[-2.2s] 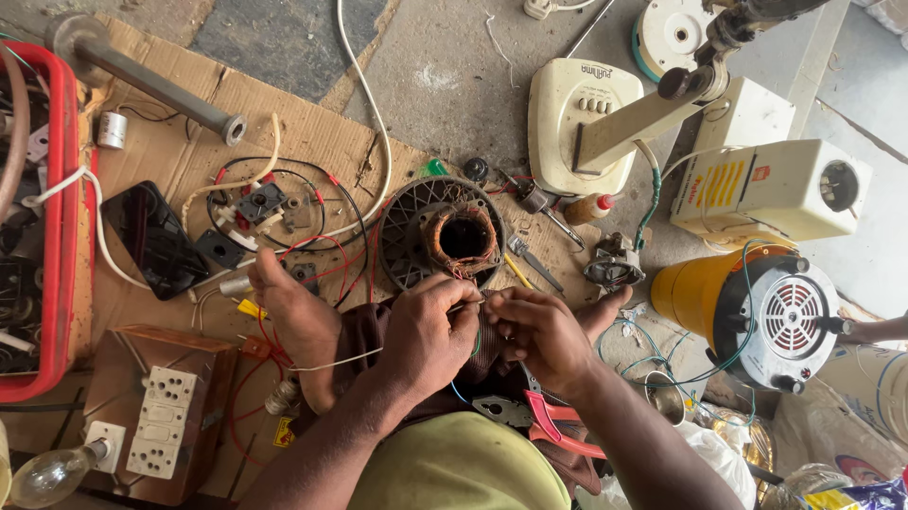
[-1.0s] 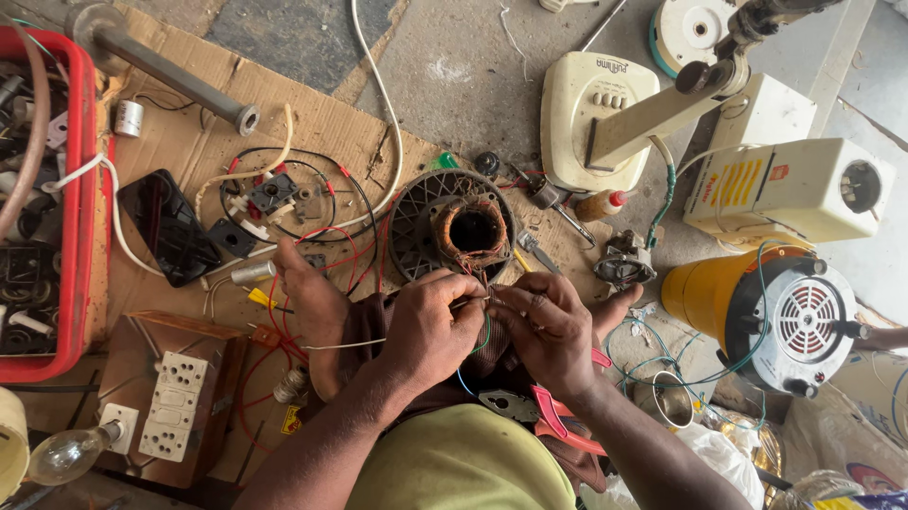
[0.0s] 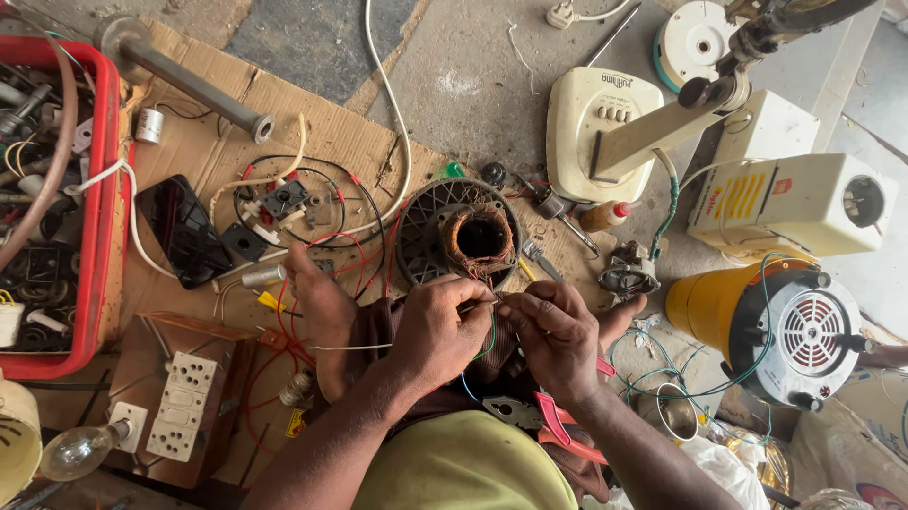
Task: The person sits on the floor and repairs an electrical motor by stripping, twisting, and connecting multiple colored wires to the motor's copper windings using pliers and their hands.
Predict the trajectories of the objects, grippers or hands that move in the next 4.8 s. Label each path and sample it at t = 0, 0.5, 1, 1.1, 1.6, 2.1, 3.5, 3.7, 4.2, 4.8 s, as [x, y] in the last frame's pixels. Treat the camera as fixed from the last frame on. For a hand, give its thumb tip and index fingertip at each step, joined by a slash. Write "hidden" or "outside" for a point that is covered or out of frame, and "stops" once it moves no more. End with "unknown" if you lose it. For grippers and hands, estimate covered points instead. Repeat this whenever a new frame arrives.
wire stripper with dark red handles: [549, 408] [549, 408] [601, 368] [618, 361] [581, 361] [556, 349] [562, 407] [554, 393] [535, 419] [535, 419]
thin black lead wire: hidden [518, 323] [522, 348] [536, 350] [524, 331] hidden [548, 330] [544, 319] hidden hidden
left hand: [485, 304]/[488, 298] [495, 301]/[490, 287] [492, 295]/[499, 298] [494, 293]/[499, 296] [501, 286]/[508, 287] [501, 289]/[509, 289] [499, 296]/[512, 291] [497, 299]/[505, 294] [481, 306]/[492, 307] [477, 307]/[487, 309]
right hand: [509, 313]/[509, 298] [558, 353]/[561, 314] [615, 384]/[612, 369] [627, 382]/[630, 367] [547, 388]/[545, 327] [504, 373]/[527, 325] [545, 376]/[606, 311] [519, 401]/[575, 330] [498, 300]/[495, 297] [512, 275]/[494, 300]

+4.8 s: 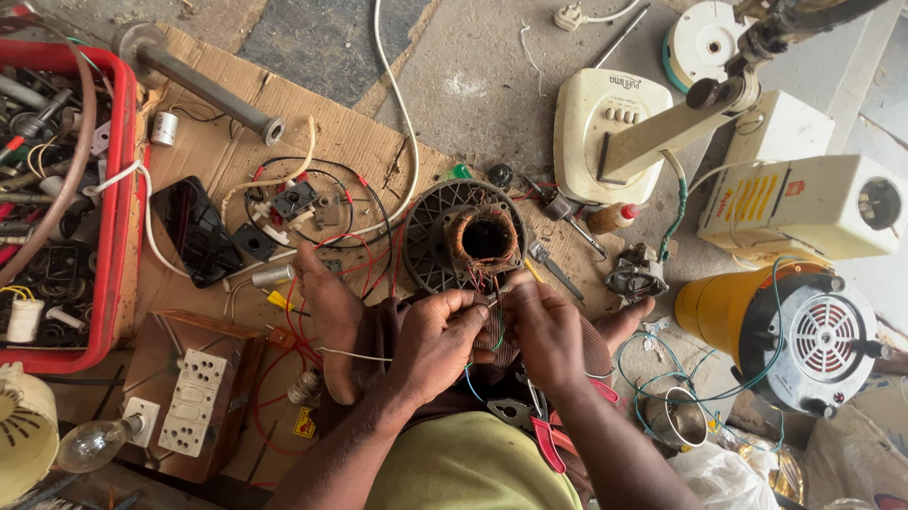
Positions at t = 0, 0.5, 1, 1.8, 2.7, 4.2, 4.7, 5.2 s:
bunch of colored motor lead wires: [495, 316] [486, 314] [487, 319] [471, 343] [471, 337] [465, 336] [473, 340] [488, 345]
thin white lead wire: [355, 356] [350, 356] [351, 357] [337, 335] [342, 329] [350, 362] [335, 360] [447, 364]
left hand: [485, 310]/[495, 311] [479, 310]/[483, 314] [476, 309]/[480, 321] [456, 328]/[455, 322] [468, 321]/[470, 308] [464, 366]/[462, 370] [446, 362]/[437, 343] [491, 271]/[488, 254]
right hand: [521, 279]/[503, 303] [510, 295]/[493, 300] [501, 301]/[484, 305] [494, 303]/[489, 308] [487, 304]/[481, 309] [476, 325]/[463, 337] [531, 302]/[524, 298] [601, 418]/[619, 386]

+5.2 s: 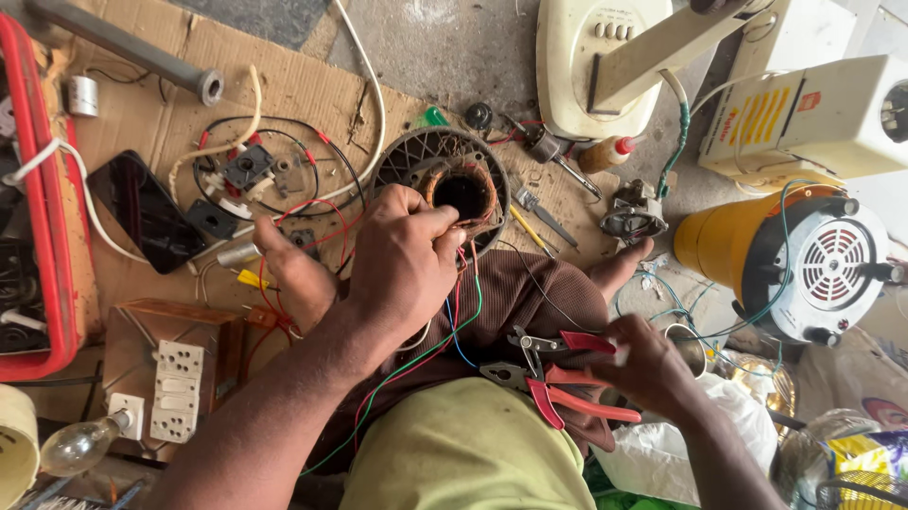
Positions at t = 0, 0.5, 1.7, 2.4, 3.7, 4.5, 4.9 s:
combination pliers with coral handles: [546, 387] [556, 387] [692, 329] [509, 297] [494, 298] stops
bunch of colored motor lead wires: [463, 312] [478, 301] [494, 296] [476, 297] [464, 305] stops
right hand: [590, 367]/[608, 333] [589, 426]/[601, 411] [679, 428]/[659, 365] [514, 398]/[496, 373] [515, 410]/[497, 391] [495, 403]/[499, 394] [516, 409]/[495, 390]

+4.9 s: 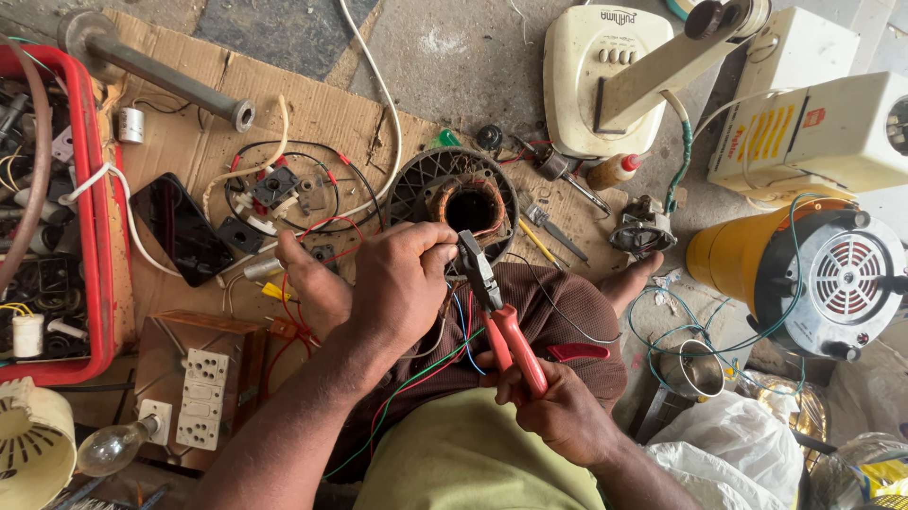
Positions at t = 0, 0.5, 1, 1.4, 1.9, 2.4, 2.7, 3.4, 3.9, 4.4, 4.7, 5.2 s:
wire stripper with dark red handles: [570, 353] [570, 353] [570, 353] [570, 353] [570, 353] [574, 361] [573, 358] [578, 356] [589, 421] [615, 369] [591, 348] [549, 299]
combination pliers with coral handles: [498, 312] [498, 314] [499, 315] [501, 309] [603, 372] [684, 416] [670, 403] [589, 415] [557, 408] stops
left hand: [454, 245]/[452, 234] [450, 240]/[450, 237] [456, 244]/[456, 235] [457, 247]/[460, 234] [446, 233]/[449, 226] [575, 398]/[554, 369] [552, 377]/[547, 347] [556, 339]/[547, 325] [548, 367]/[543, 357] [525, 386]/[530, 368] [523, 377]/[521, 361] [446, 251]/[441, 242]
right hand: [527, 423]/[505, 403] [524, 423]/[502, 400] [514, 419]/[509, 407] [536, 426]/[496, 388] [649, 457]/[623, 391] [695, 488]/[693, 441] [678, 476]/[675, 430] [626, 479]/[608, 438] [610, 411]/[612, 370] [626, 397]/[617, 379] [568, 412]/[526, 343] [514, 342]/[502, 321]

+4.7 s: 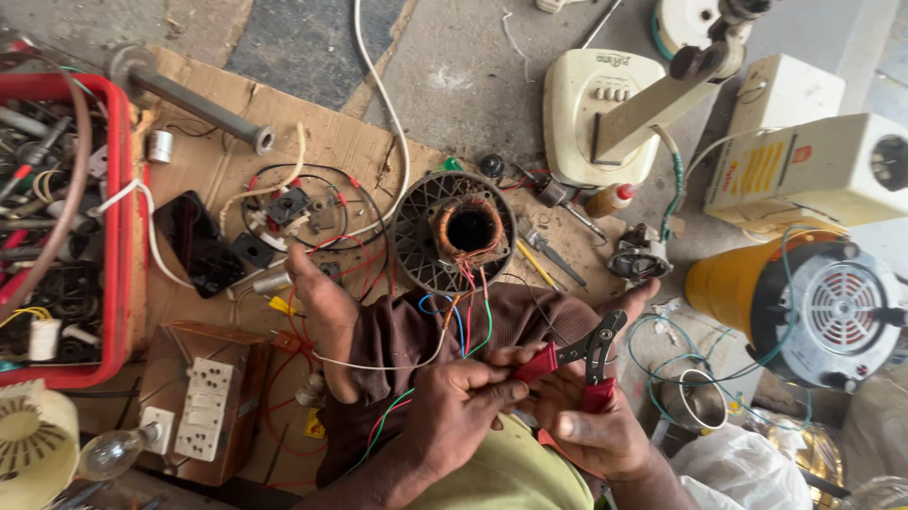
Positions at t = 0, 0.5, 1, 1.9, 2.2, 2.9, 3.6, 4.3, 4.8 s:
wire stripper with dark red handles: [585, 354] [549, 308] [506, 293] [494, 298] [604, 327] [577, 341] [577, 337] [639, 372] [639, 372]
bunch of colored motor lead wires: [468, 323] [472, 319] [471, 317] [457, 316] [468, 324] [470, 325] [473, 322] [485, 314] [485, 314]
small brown insulation sleeve: hidden hidden hidden hidden hidden [476, 249] [470, 257] [450, 284] [563, 373]
left hand: [522, 387]/[521, 372] [451, 263]/[447, 255] [462, 251]/[467, 248] [444, 248]/[455, 247] [378, 208]/[335, 167] [470, 257]/[464, 245] [465, 270]/[462, 258] [438, 293]/[440, 287] [554, 380]/[557, 369]
right hand: [564, 419]/[526, 353] [514, 353]/[503, 334] [481, 356]/[493, 351] [492, 369]/[483, 358] [568, 367]/[583, 326] [556, 392]/[593, 332] [539, 401]/[594, 333] [555, 406]/[595, 331] [633, 358]/[630, 341]

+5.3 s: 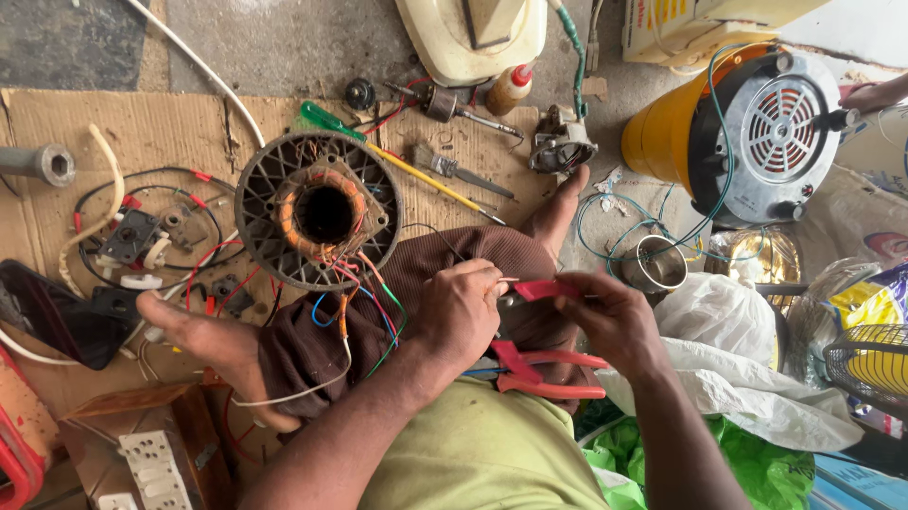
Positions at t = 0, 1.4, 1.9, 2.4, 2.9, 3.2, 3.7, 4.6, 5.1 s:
thin black lead wire: [440, 238] [439, 278] [440, 256] [441, 262] [440, 266] [440, 266] [445, 261] [450, 252] [444, 252]
small brown insulation sleeve: [508, 279] [509, 293] [525, 281] [516, 281] [508, 286] [506, 289] [502, 289] [507, 283] [495, 293]
left hand: [501, 282]/[500, 286] [500, 313]/[503, 302] [473, 319]/[481, 309] [478, 323]/[478, 307] [488, 321]/[487, 302] [486, 320]/[488, 303] [480, 315]/[486, 293] [483, 302]/[481, 288] [477, 302]/[482, 309]
right hand: [562, 309]/[562, 280] [512, 330]/[501, 305] [555, 276]/[537, 265] [541, 267]/[531, 254] [536, 271]/[525, 257] [537, 274]/[524, 261] [531, 282]/[521, 266] [537, 279]/[532, 255] [527, 289]/[520, 276]

